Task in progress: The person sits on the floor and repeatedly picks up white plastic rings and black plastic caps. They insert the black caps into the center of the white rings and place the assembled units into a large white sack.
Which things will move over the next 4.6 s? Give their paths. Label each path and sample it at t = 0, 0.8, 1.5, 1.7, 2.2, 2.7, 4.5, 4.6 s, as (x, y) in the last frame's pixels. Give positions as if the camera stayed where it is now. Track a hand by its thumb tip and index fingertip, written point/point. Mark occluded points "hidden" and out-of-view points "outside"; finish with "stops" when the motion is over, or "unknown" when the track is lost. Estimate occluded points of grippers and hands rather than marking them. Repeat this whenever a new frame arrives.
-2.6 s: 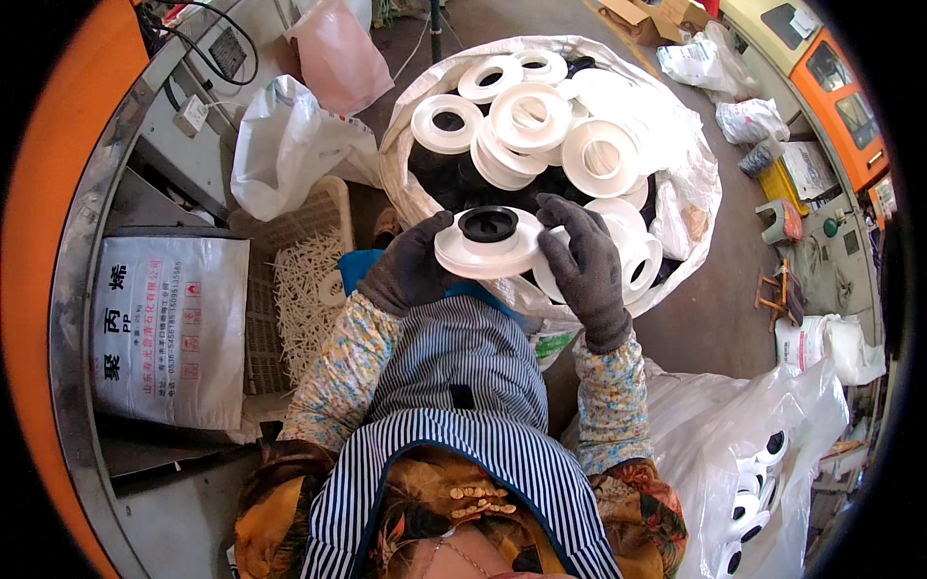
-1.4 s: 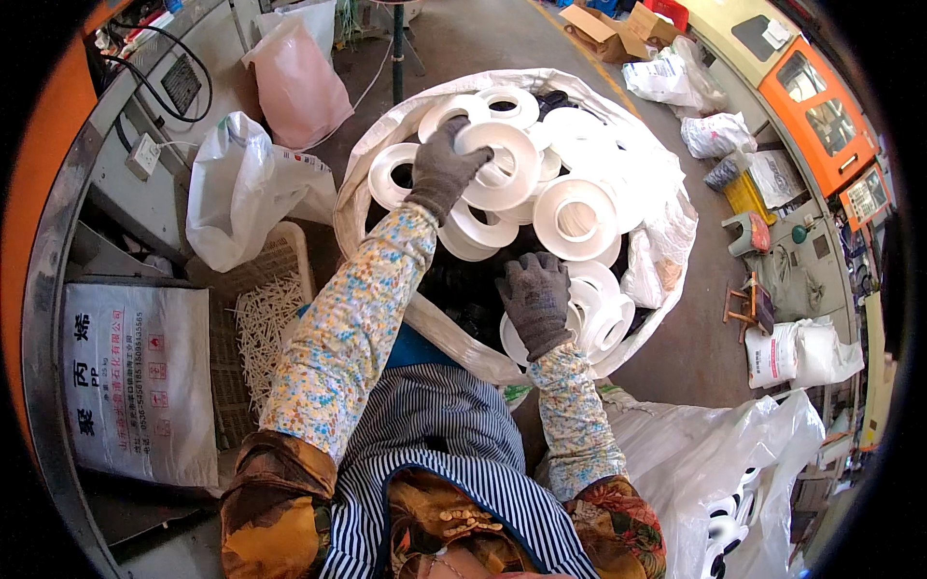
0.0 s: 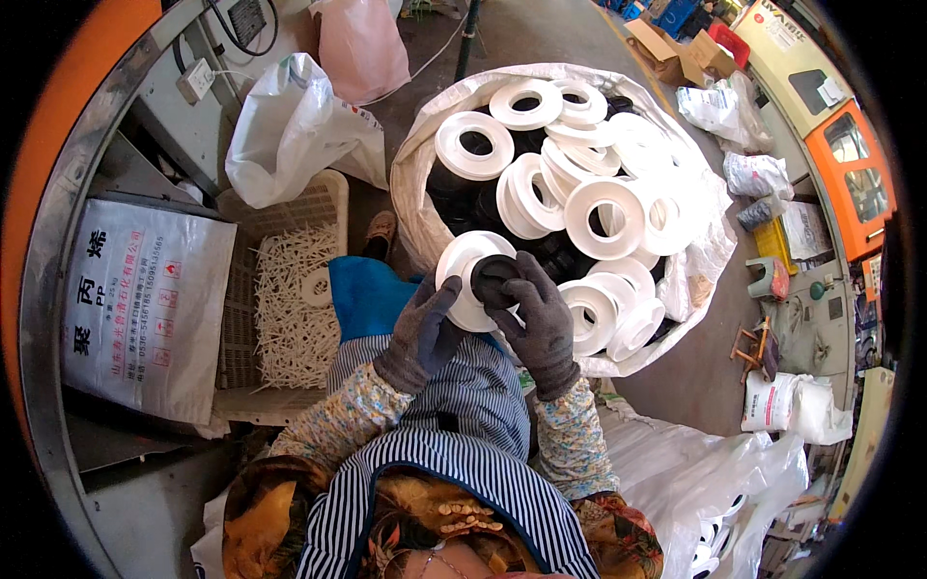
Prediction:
white plastic ring: (475, 279) (479, 287) (491, 297) (484, 308) (486, 309) (772, 498) hidden hidden
black plastic cap: (495, 279) (502, 299) (506, 303) (495, 315) (493, 316) (771, 498) hidden hidden
white plastic ring: (542, 191) (542, 191) (542, 191) (542, 191) (542, 191) (541, 190) (491, 303) (494, 303)
left hand: (467, 314)/(468, 279) (479, 308)/(466, 264) (484, 306)/(471, 271) (471, 301)/(466, 274) (470, 305)/(464, 275) (520, 236)/(537, 192) (485, 332)/(489, 278) (487, 318)/(487, 275)
right hand: (490, 313)/(508, 285) (492, 328)/(500, 308) (488, 323)/(517, 298) (509, 322)/(528, 303) (548, 316)/(570, 279) (676, 363)/(672, 330) (485, 342)/(522, 278) (492, 334)/(539, 285)

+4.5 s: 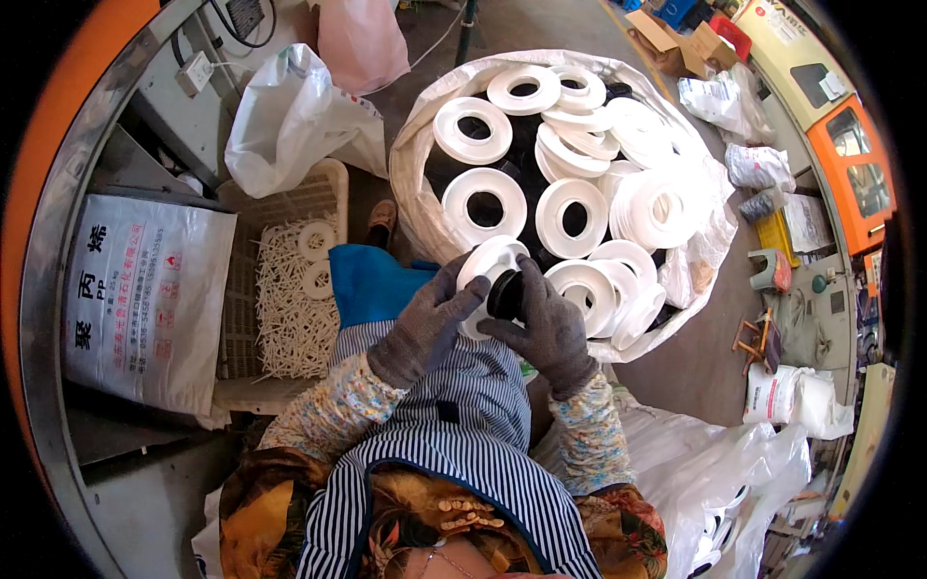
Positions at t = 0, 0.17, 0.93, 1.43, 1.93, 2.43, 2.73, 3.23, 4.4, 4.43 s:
white plastic ring: (490, 285) (493, 285) (529, 302) hidden hidden hidden hidden hidden hidden hidden
black plastic cap: (507, 295) (512, 294) (547, 311) hidden hidden hidden hidden hidden hidden hidden
white plastic ring: (484, 207) (484, 207) (484, 207) (487, 219) (438, 213) (473, 273) (479, 280) (487, 292) (492, 283) (490, 281)
black plastic cap: hidden hidden hidden hidden (519, 179) (489, 280) (501, 287) (509, 294) (508, 280) (506, 277)
left hand: (484, 315)/(488, 260) (486, 301)/(486, 257) (519, 304)/(512, 273) (476, 212)/(451, 172) (422, 224)/(429, 201) (467, 287)/(469, 241) (476, 283)/(474, 246) (483, 305)/(483, 261) (480, 268)/(495, 246) (478, 266)/(494, 245)
right hand: (484, 325)/(522, 261) (492, 317)/(539, 268) (522, 333)/(553, 278) (538, 198)/(539, 180) (530, 174)/(530, 153) (492, 280)/(498, 236) (490, 315)/(515, 242) (485, 317)/(527, 270) (539, 289)/(539, 250) (553, 279)/(552, 242)

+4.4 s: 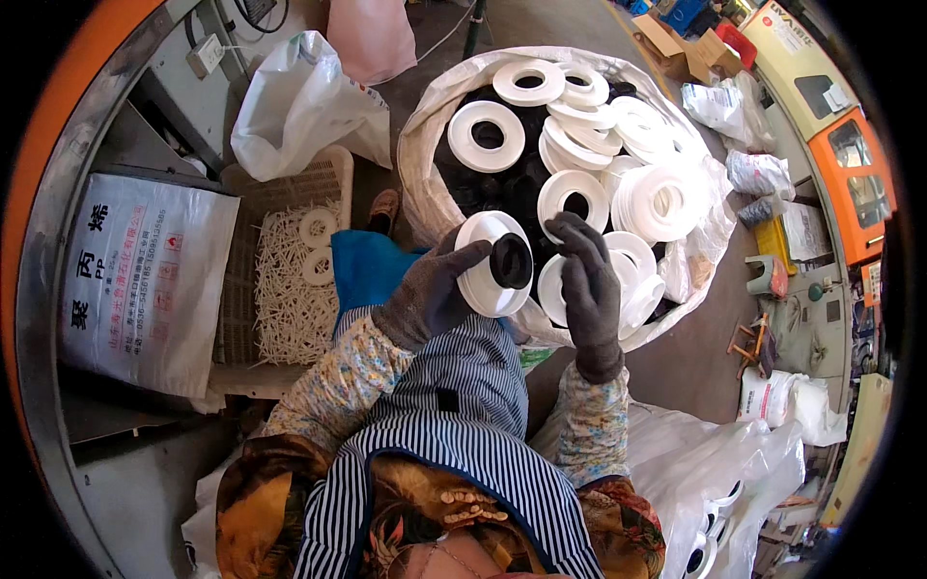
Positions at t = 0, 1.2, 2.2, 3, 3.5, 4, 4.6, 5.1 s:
white plastic ring: (494, 263) (463, 263) (473, 269) (482, 272) (494, 283) (629, 317) hidden hidden
black plastic cap: (510, 261) (493, 270) (495, 277) (503, 286) (507, 294) (624, 310) hidden hidden
white plastic ring: (487, 136) (487, 136) (487, 136) (487, 136) (487, 136) (487, 136) (488, 142) (485, 197)
left hand: (483, 248)/(498, 229) (466, 292)/(476, 245) (477, 279)/(477, 232) (487, 284)/(500, 244) (484, 292)/(513, 271) (506, 238)/(500, 205) (478, 138)/(468, 95) (484, 201)/(479, 179)
right hand: (556, 263)/(555, 227) (487, 302)/(512, 235) (482, 305)/(509, 234) (489, 311)/(514, 241) (503, 309)/(525, 257) (608, 340)/(622, 286) (517, 196)/(515, 170) (497, 243)/(525, 184)

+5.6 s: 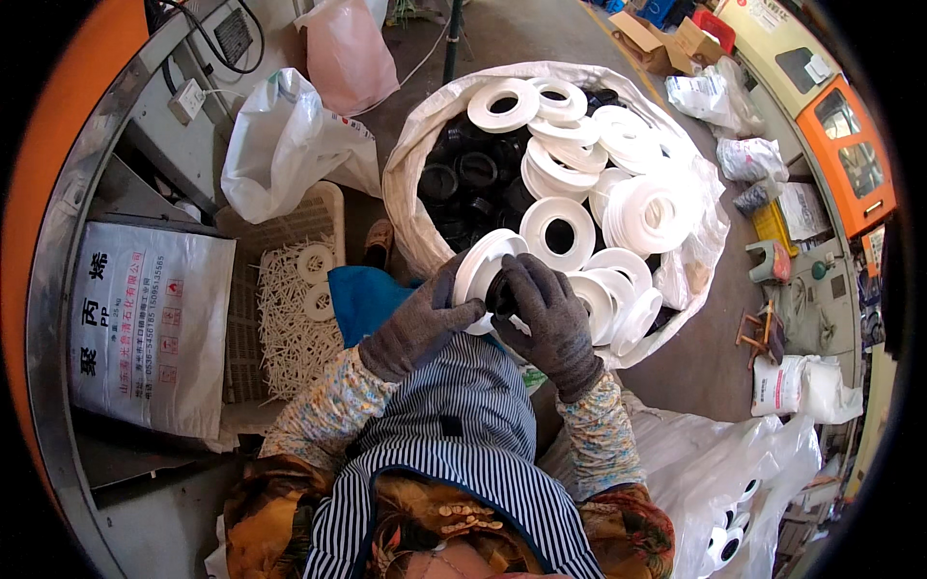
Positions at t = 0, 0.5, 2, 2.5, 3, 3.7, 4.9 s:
white plastic ring: (488, 281) (501, 296) hidden hidden hidden hidden hidden
black plastic cap: (504, 292) (515, 307) hidden hidden hidden hidden hidden
white plastic ring: (558, 234) (558, 234) (428, 239) (431, 268) (461, 282) (472, 290) (616, 352)
black plastic cap: hidden hidden hidden hidden (478, 291) (487, 303) (616, 346)
left hand: (488, 308)/(476, 255) (494, 317)/(485, 263) (389, 234)/(410, 221) (405, 272)/(416, 250) (446, 288)/(454, 268) (470, 329)/(463, 266) (553, 397)/(570, 336)
right hand: (500, 316)/(513, 254) (531, 307)/(543, 262) (509, 276)/(503, 265) (489, 302)/(491, 264) (472, 323)/(477, 253) (478, 348)/(482, 283) (630, 356)/(606, 325)

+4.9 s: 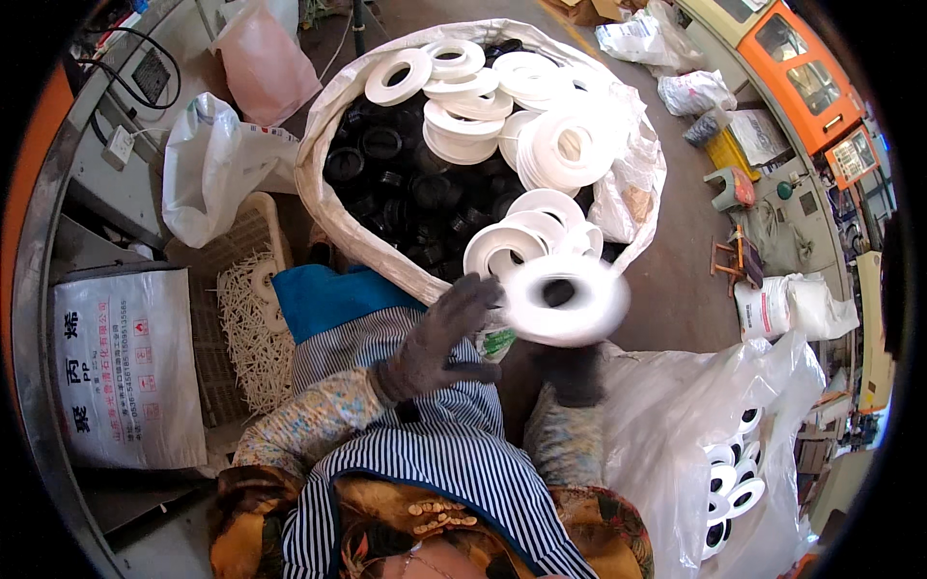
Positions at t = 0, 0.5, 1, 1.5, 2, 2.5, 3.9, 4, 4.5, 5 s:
white plastic ring: (504, 258) (466, 259) (389, 242) (375, 243) (401, 252) (410, 287) hidden hidden hidden hidden
black plastic cap: hidden hidden (419, 228) (412, 261) (435, 262) (427, 298) hidden hidden hidden hidden
white plastic ring: hidden hidden (526, 245) (526, 245) (526, 245) (526, 245) (351, 219) (353, 223) (363, 242) (384, 263)
black plastic cap: hidden hidden hidden hidden hidden hidden hidden (444, 191) (383, 254) (407, 273)
left hand: (494, 356)/(497, 288) (471, 257)/(456, 233) (367, 230)/(379, 206) (384, 264)/(379, 218) (404, 257)/(394, 213) (410, 286)/(403, 244) (301, 243)/(307, 206) (308, 233)/(316, 213) (348, 263)/(351, 230) (376, 285)/(377, 243)
right hand: (575, 300)/(544, 272) (492, 205)/(483, 182) (425, 257)/(428, 238) (418, 294)/(400, 225) (411, 281)/(445, 229) (415, 342)/(440, 277) (454, 208)/(455, 174) (452, 188)/(456, 167) (386, 240)/(379, 209) (414, 308)/(395, 241)

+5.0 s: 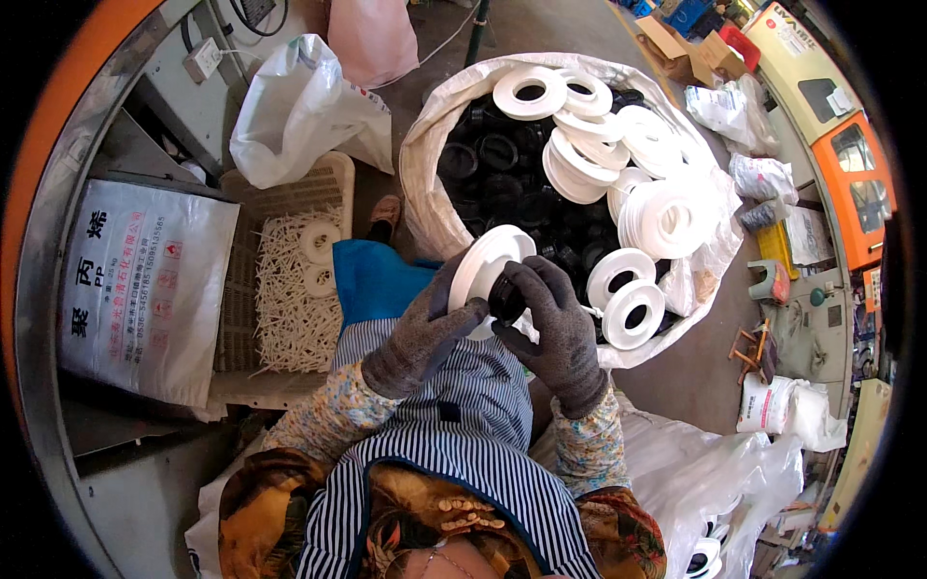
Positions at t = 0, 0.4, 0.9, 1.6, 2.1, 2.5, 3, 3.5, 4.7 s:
white plastic ring: (490, 279) (507, 291) (529, 302) hidden hidden hidden hidden hidden hidden
black plastic cap: (508, 295) (528, 302) (538, 319) hidden hidden hidden hidden hidden hidden
white plastic ring: (587, 156) (587, 156) (587, 156) (557, 116) (484, 235) (490, 256) (502, 281) (517, 296) (572, 316)
black plastic cap: hidden hidden hidden hidden (533, 243) (508, 268) (520, 293) (528, 306) (594, 325)
left hand: (481, 301)/(477, 254) (505, 311)/(492, 257) (536, 333)/(527, 276) (544, 129)/(548, 105) (464, 267)/(467, 226) (484, 288)/(479, 234) (489, 311)/(500, 260) (507, 327)/(512, 256) (542, 333)/(539, 276)
right hand: (502, 329)/(510, 262) (525, 323)/(562, 271) (513, 356)/(538, 298) (564, 266)/(564, 243) (546, 235)/(547, 215) (516, 265)/(524, 220) (510, 320)/(524, 248) (526, 326)/(518, 278) (556, 346)/(590, 293)

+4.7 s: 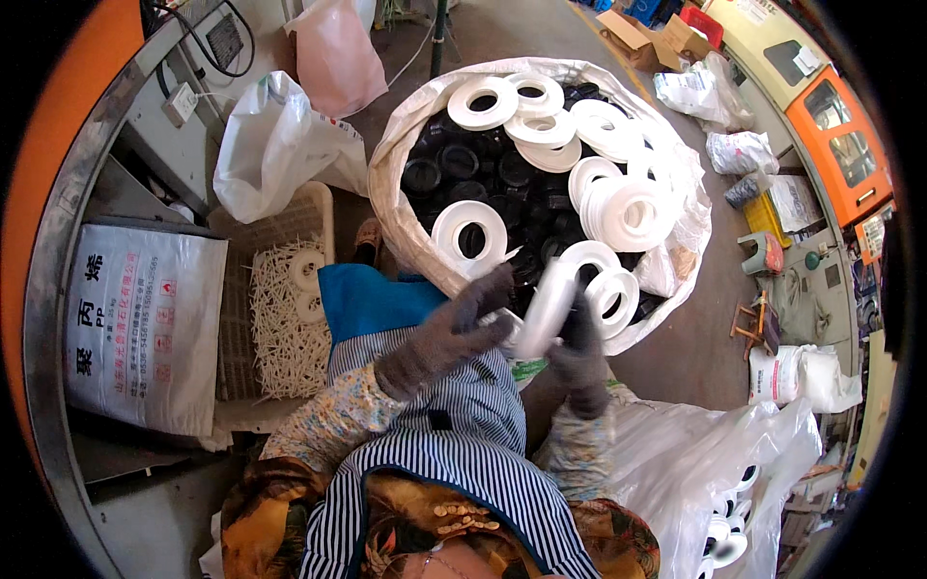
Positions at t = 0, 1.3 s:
white plastic ring: (469, 236) (399, 247)
thin white plastic sprue: (505, 258) (576, 312)
left hand: (511, 326)/(507, 273) (379, 247)/(377, 231)
right hand: (533, 340)/(563, 284) (581, 272)/(585, 269)

